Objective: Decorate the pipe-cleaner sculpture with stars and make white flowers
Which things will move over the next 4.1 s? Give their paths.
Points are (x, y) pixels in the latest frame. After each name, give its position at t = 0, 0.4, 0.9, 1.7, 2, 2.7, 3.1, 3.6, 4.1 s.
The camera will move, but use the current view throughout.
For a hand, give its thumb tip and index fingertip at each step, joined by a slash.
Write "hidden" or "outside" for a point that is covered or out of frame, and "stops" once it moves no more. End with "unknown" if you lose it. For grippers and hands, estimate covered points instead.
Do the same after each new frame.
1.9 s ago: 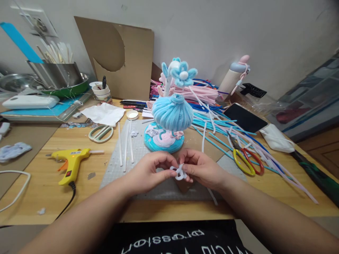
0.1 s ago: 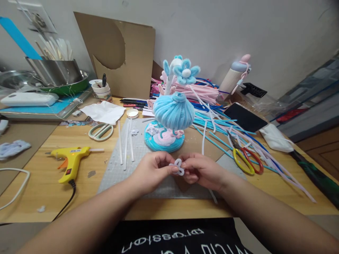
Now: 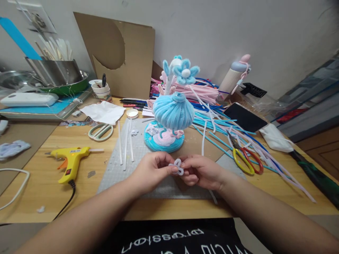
small white pipe-cleaner flower: (178, 167) (174, 162) (173, 162) stops
left hand: (180, 169)/(174, 167) (180, 165)/(172, 163) (179, 164)/(170, 161) (177, 160)/(172, 161) (177, 162)/(172, 162) (177, 161)/(175, 164) (181, 165)/(174, 167) (176, 160)/(173, 164) (177, 161)/(175, 166)
right hand: (180, 168)/(181, 170) (177, 157)/(178, 162) (176, 156)/(179, 163) (176, 159)/(180, 164) (175, 160)/(176, 163) (178, 156)/(178, 162) (177, 165)/(175, 166) (176, 164)/(178, 158) (176, 167)/(174, 161)

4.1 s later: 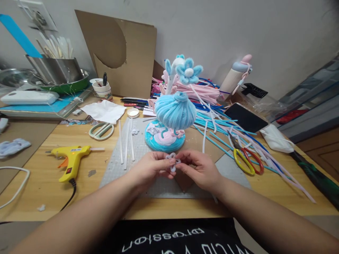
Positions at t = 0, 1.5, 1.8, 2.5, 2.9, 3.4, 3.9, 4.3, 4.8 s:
right hand: (177, 167)/(175, 161) (179, 167)/(174, 165) (179, 166)/(174, 164) (179, 166)/(177, 164) (180, 168)/(178, 166) (180, 167)/(175, 162) (179, 170)/(177, 169) (179, 169)/(176, 168) (182, 167)/(176, 164)

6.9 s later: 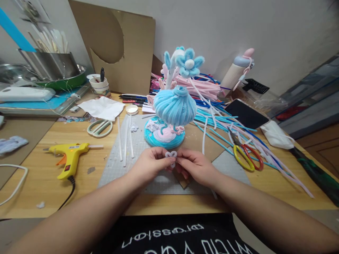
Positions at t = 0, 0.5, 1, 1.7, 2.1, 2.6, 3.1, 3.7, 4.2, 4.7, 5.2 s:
right hand: (175, 159)/(176, 166) (176, 158)/(178, 166) (176, 156)/(182, 164) (177, 157)/(178, 158) (178, 163)/(177, 164) (178, 165)/(177, 167) (176, 159)/(178, 166) (176, 160)/(178, 170) (176, 158)/(178, 165) (177, 155)/(179, 162) (177, 162)/(176, 158)

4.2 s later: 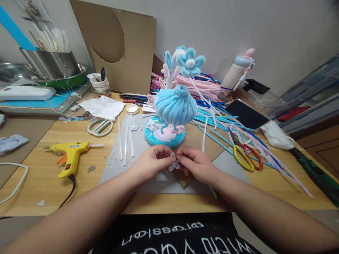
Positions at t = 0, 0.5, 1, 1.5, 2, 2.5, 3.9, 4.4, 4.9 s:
left hand: (179, 159)/(174, 159) (179, 159)/(177, 159) (177, 159)/(177, 162) (178, 158)/(175, 160) (177, 155)/(175, 156) (179, 160)/(173, 163) (178, 160)/(176, 164) (179, 160)/(176, 166) (177, 159)/(172, 159)
right hand: (176, 157)/(178, 164) (177, 155)/(180, 161) (178, 161)/(176, 158) (177, 159)/(178, 159) (177, 154)/(179, 161) (176, 160)/(181, 169) (177, 159)/(173, 157) (178, 162)/(175, 161) (176, 156)/(178, 161)

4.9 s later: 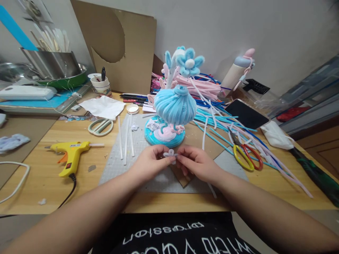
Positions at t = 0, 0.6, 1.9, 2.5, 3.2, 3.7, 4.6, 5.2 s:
small white pipe-cleaner flower: (171, 155) (171, 158) (174, 153) (175, 161) (176, 154) stops
left hand: (177, 159)/(172, 158) (177, 159)/(173, 163) (179, 156)/(172, 154) (169, 157)/(174, 159) (173, 156)/(172, 158) stops

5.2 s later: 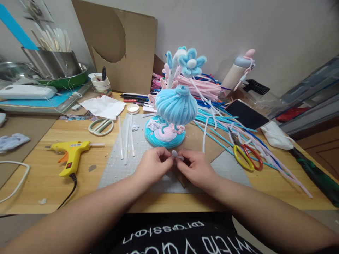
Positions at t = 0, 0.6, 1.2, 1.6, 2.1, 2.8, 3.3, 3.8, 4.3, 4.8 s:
small white pipe-cleaner flower: (176, 155) (178, 154) (179, 155) (178, 159) (178, 162) (177, 152) stops
left hand: (173, 159)/(172, 163) (179, 156)/(174, 157) (178, 158)/(174, 157) (177, 153)/(172, 158) (181, 159)/(176, 160) (179, 151)/(174, 153) (179, 157)/(174, 160) (178, 154)/(173, 159) (178, 159)/(177, 159) (178, 158)/(177, 154)
right hand: (176, 159)/(177, 166) (175, 154)/(175, 157) (177, 154)/(178, 158) (176, 156)/(177, 161) (177, 158)/(178, 158) (177, 152)/(179, 157) (176, 154)/(179, 159) (177, 153)/(181, 160) (177, 152)/(182, 159) (177, 151)/(181, 157)

